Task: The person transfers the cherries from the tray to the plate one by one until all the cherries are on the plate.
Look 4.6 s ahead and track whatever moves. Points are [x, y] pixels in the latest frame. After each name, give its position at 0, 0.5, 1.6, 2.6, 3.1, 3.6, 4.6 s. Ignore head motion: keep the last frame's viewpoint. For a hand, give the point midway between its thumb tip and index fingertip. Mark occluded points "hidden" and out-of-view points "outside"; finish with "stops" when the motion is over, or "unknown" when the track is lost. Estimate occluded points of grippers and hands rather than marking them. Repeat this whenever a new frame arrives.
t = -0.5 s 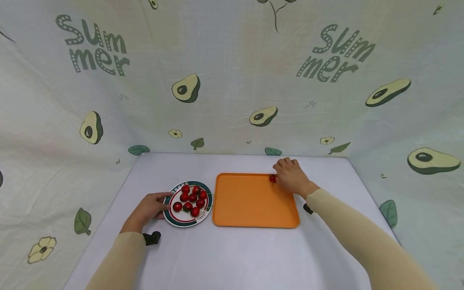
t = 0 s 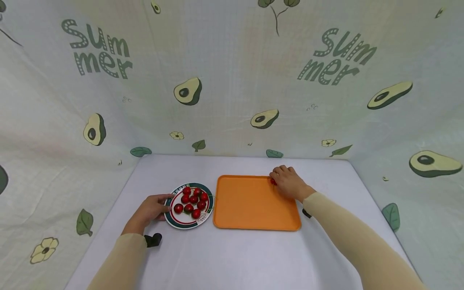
red cherry: [273, 181] [276, 184] [274, 186] [256, 186] [221, 194] [189, 209] [182, 217]
right hand: [276, 182] [282, 186] [278, 186] [260, 187] [224, 194] [191, 211] [183, 218]

